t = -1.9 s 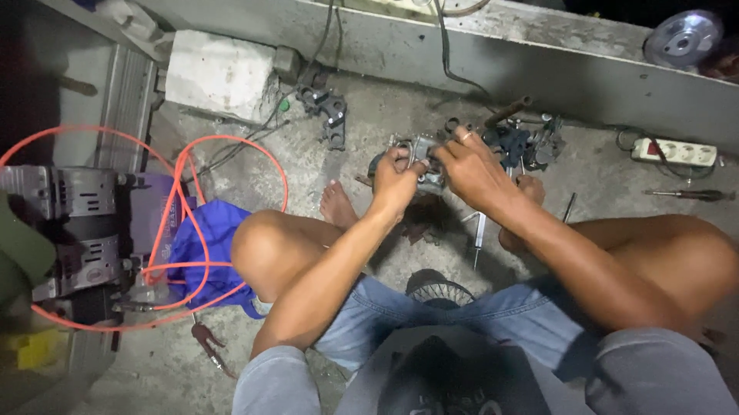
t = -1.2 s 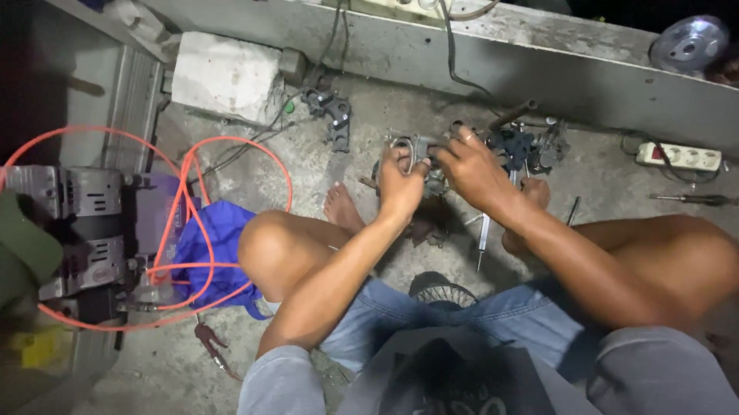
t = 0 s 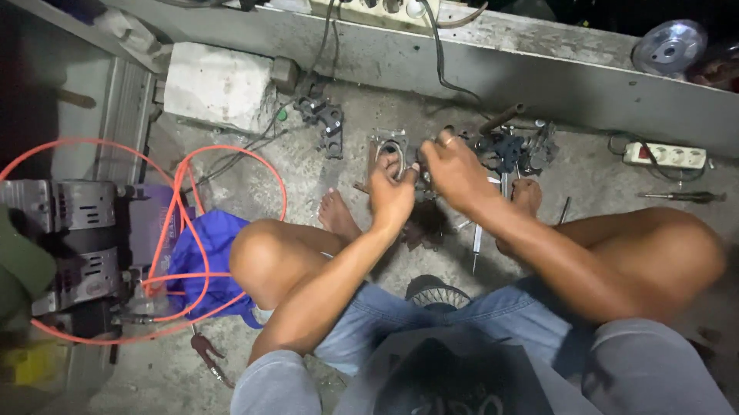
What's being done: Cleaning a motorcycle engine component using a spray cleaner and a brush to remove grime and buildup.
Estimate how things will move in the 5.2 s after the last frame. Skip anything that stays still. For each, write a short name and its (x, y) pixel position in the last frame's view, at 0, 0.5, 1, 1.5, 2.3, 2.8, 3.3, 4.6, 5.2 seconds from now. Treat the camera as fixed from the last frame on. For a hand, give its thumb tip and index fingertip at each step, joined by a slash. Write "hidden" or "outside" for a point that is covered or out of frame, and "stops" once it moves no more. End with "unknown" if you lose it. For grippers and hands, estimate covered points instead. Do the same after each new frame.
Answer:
small dark piece of sandpaper: (423, 156) (430, 157) (438, 153) (451, 138) (423, 160) (427, 156) (433, 158) (430, 152) (431, 139)
right hand: (424, 146)/(433, 156) (434, 166)/(441, 158) (427, 151)/(443, 157) (443, 125)/(448, 116) (433, 166)/(427, 164) (433, 165)/(435, 165) (424, 163)/(434, 160) (417, 156)/(437, 148) (416, 136)/(441, 129)

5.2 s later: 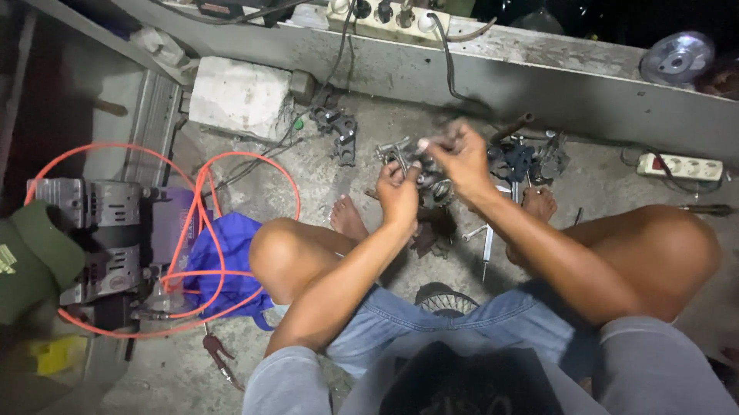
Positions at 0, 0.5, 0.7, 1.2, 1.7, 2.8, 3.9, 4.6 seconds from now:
silver metal engine cylinder block: (405, 160) (410, 153) (409, 155) (417, 144) (409, 136) (407, 143) (410, 147) (425, 162)
right hand: (425, 141)/(450, 135) (427, 160)/(435, 152) (431, 157)/(445, 153) (441, 144)/(441, 141) (437, 158)/(433, 154) (428, 157)/(433, 156) (433, 162)/(439, 160) (437, 158)/(442, 160)

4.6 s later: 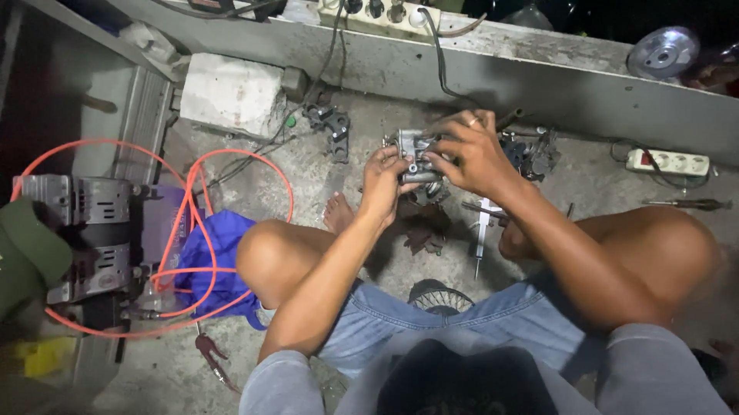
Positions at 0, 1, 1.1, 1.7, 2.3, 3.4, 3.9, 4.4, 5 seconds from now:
small dark piece of sandpaper: (439, 151) (438, 162) (442, 160) (438, 159) (437, 160) (435, 150) (442, 148) (458, 142) (440, 147)
right hand: (429, 153)/(434, 154) (429, 170)/(433, 159) (432, 168)/(441, 159) (430, 168)/(440, 162) (432, 166)/(440, 160) (441, 164)/(439, 158) (443, 170)/(440, 162) (441, 142)/(435, 130) (431, 147)/(439, 143)

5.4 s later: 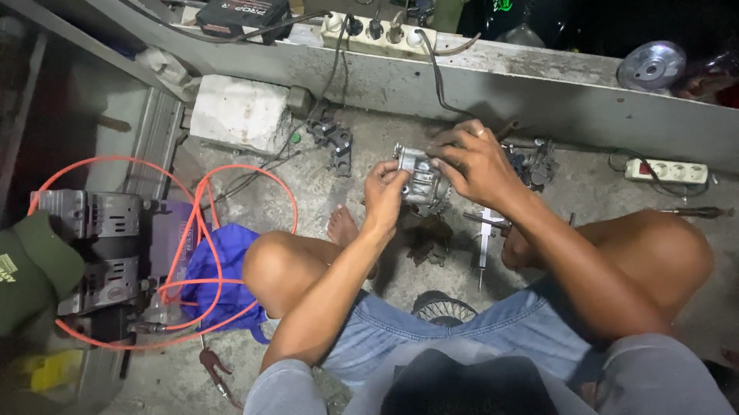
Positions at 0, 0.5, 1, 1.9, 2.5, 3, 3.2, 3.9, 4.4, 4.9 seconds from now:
small dark piece of sandpaper: (442, 159) (444, 161) (467, 142) (460, 169) (461, 174) (456, 167) (463, 174) (443, 177) (448, 176) (465, 168)
left hand: (411, 172)/(407, 164) (408, 165)/(405, 166) (400, 155)/(400, 158) (419, 166)/(414, 165) (409, 168)/(410, 169) (416, 170)/(414, 169) (416, 168)/(414, 167) (421, 165)/(407, 169) (417, 171)/(403, 177) (400, 167)/(395, 167)
right hand: (435, 160)/(432, 156) (429, 164)/(432, 158) (449, 145)/(451, 127) (440, 181)/(442, 170) (437, 191)/(442, 184) (429, 177)/(435, 170) (442, 190)/(448, 181) (426, 192)/(435, 183) (433, 197)/(443, 187) (461, 169)/(462, 158)

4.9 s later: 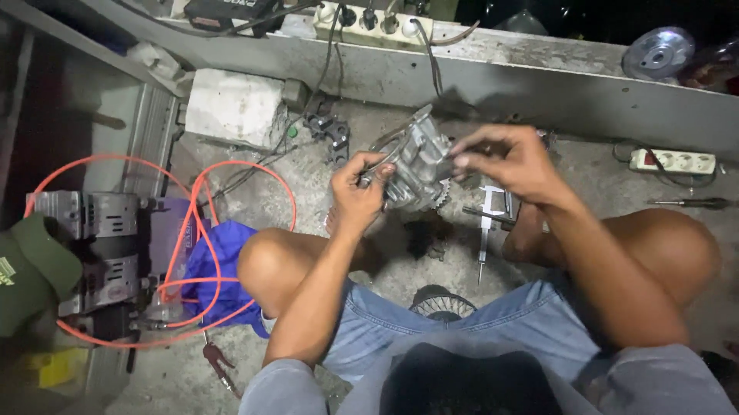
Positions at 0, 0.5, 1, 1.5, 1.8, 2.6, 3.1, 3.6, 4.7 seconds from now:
silver metal engine cylinder block: (415, 159) (422, 180) (416, 178) (419, 173) (405, 163) (413, 122) (411, 127) (412, 141) (404, 139)
small dark piece of sandpaper: (460, 163) (456, 162) (449, 172) (482, 131) (453, 150) (460, 131) (459, 132) (450, 131) (450, 146)
left hand: (393, 163)/(388, 162) (408, 158)/(408, 172) (401, 148)/(405, 155) (415, 139)/(415, 164) (394, 142)/(404, 158) (409, 94)/(417, 107) (413, 99)/(415, 112) (416, 109)/(416, 127) (413, 102)/(416, 123)
right hand: (456, 165)/(456, 153) (432, 166)/(445, 161) (430, 181)/(441, 172) (459, 120)/(467, 123) (432, 148)/(436, 137) (439, 127)/(450, 128) (437, 125)/(451, 127) (433, 119)/(443, 126) (429, 151)/(444, 145)

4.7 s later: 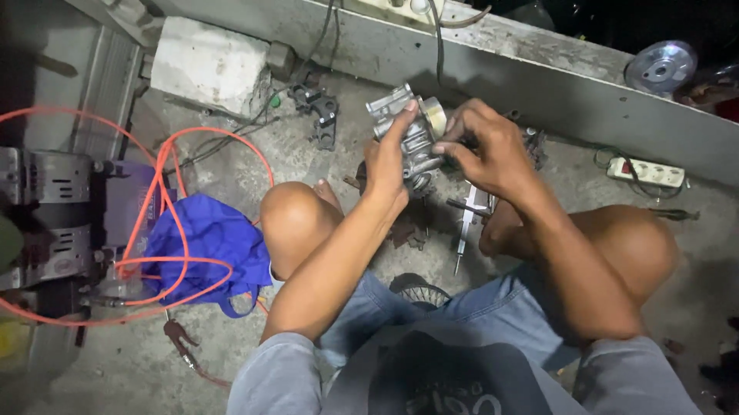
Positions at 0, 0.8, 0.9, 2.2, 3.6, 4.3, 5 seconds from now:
silver metal engine cylinder block: (410, 131) (409, 129) (413, 131) (408, 135) (390, 124) (413, 133) (417, 141)
small dark piece of sandpaper: (455, 143) (455, 138) (455, 131) (450, 132) (453, 128) (464, 147) (465, 150)
left hand: (427, 93)/(422, 113) (429, 94)/(421, 109) (419, 107)/(423, 106) (431, 99)/(424, 116) (405, 107)/(403, 127) (419, 124)/(411, 142) (446, 111)/(434, 134)
right hand: (432, 145)/(449, 140) (436, 129)/(451, 130) (437, 125)/(450, 123) (434, 131)/(452, 134) (430, 125)/(438, 116) (437, 148)/(455, 144) (445, 136)/(460, 135)

